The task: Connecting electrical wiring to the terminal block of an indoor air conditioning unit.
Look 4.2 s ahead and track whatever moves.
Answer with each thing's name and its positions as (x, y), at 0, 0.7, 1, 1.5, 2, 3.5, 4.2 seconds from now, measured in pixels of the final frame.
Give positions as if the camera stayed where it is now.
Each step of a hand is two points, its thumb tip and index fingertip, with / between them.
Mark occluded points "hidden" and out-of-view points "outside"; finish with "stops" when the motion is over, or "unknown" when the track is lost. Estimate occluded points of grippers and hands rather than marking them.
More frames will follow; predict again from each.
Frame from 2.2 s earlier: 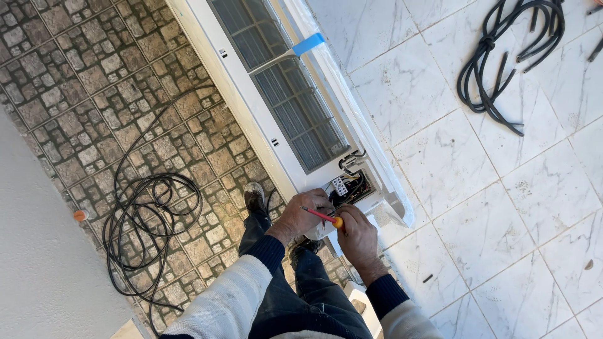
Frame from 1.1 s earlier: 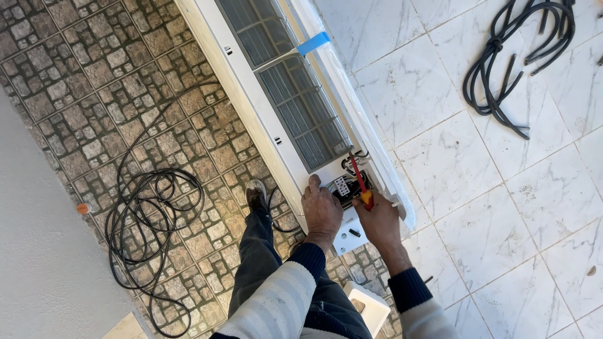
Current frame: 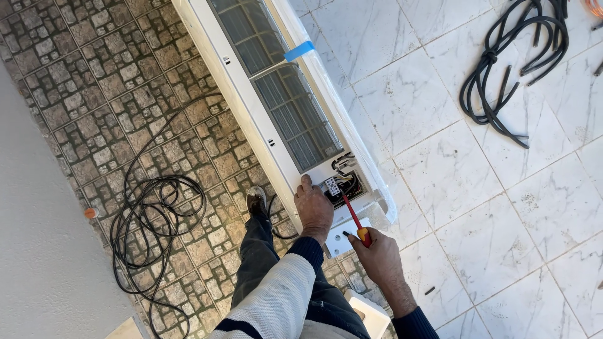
red and yellow screwdriver: (359, 226) (359, 224) (359, 227) (359, 225) (359, 222) (338, 199) hidden
left hand: (322, 194)/(314, 194) (320, 197)/(318, 192) (321, 196)/(318, 187) (323, 195)/(321, 187) (322, 192)/(320, 184) (324, 196)/(322, 190) (322, 192)/(322, 191)
right hand: (351, 237)/(364, 236) (350, 236)/(363, 234) (350, 239)/(364, 235) (351, 238)/(364, 235) (361, 245)/(378, 228) (346, 215)/(352, 206) (335, 196)/(324, 185)

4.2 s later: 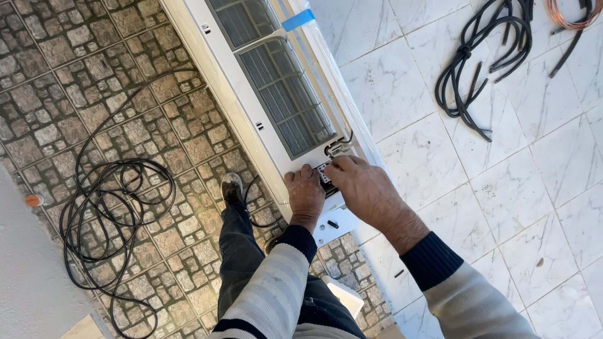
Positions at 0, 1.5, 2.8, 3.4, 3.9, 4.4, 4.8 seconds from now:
right hand: (341, 179)/(330, 168) (335, 176)/(349, 170) (327, 187)/(338, 165) (334, 188)/(332, 179) (332, 183)/(336, 175) (334, 186)/(345, 184) (340, 188)/(344, 183)

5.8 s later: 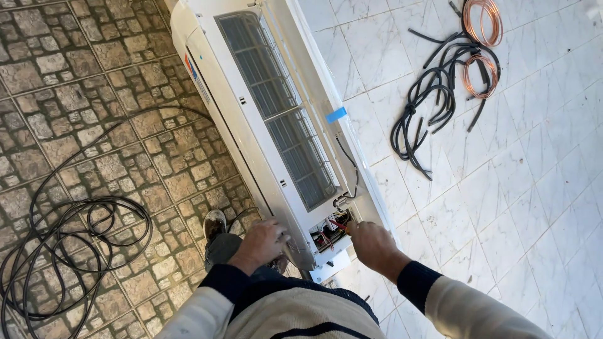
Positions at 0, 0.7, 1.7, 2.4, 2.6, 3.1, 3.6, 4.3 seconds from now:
red and yellow screwdriver: (346, 229) (339, 223) (348, 222) (344, 218) (350, 223) (362, 242) (347, 245) (347, 224)
left hand: (288, 240)/(281, 240) (270, 234)/(267, 232) (261, 237)/(256, 232) (244, 241)/(240, 238) (251, 245)/(245, 241) (286, 240)/(287, 230) (316, 216)/(318, 207) (323, 224)/(322, 223)
right hand: (358, 236)/(358, 229) (344, 229)/(349, 226) (347, 220)/(356, 230) (349, 222)/(353, 222) (349, 223)/(357, 227) (357, 253)/(361, 256) (341, 253)/(344, 247) (339, 231)/(339, 228)

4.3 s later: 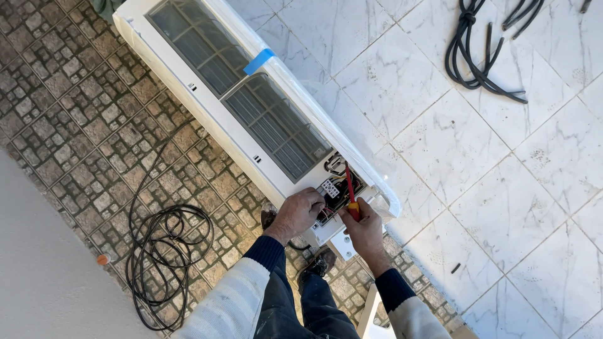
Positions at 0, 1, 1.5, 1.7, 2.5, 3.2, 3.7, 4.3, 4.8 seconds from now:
red and yellow screwdriver: (352, 202) (337, 204) (344, 207) (344, 200) (344, 201) (341, 198) (327, 212) (340, 187) (346, 179)
right hand: (341, 211)/(347, 206) (330, 212)/(340, 204) (331, 207)/(333, 207) (327, 207)/(337, 202) (327, 206)/(335, 206) (327, 209)/(336, 202) (330, 217)/(332, 210) (334, 197)/(343, 186) (338, 190)/(348, 185)

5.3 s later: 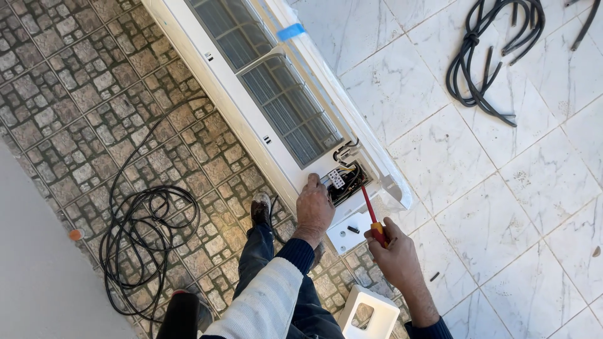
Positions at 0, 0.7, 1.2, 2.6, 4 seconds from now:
red and yellow screwdriver: (374, 222) (376, 225) (368, 210) (339, 179) (340, 180)
left hand: (327, 199)/(323, 194) (328, 194)/(324, 188) (323, 188)/(322, 181) (327, 186)/(324, 183) (327, 184)/(325, 180)
right hand: (370, 239)/(387, 219) (374, 240)/(389, 226) (371, 220)/(387, 217) (353, 185)/(341, 172) (339, 185)/(344, 172)

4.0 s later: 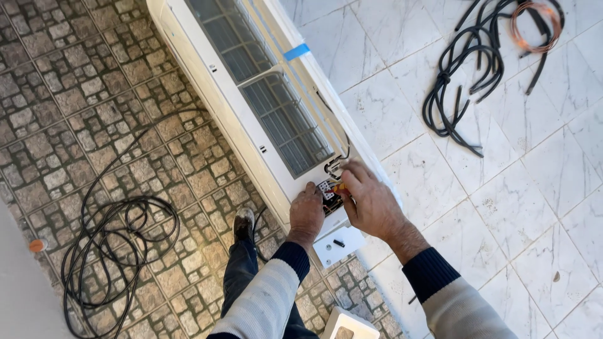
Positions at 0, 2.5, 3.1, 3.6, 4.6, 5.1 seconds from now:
red and yellow screwdriver: (339, 188) (341, 197) (343, 193) (346, 195) (360, 196) (363, 202)
right hand: (337, 193)/(343, 181) (343, 202)/(345, 193) (344, 197)/(359, 194) (346, 194)/(364, 198) (362, 197)/(370, 202) (365, 194)/(381, 200)

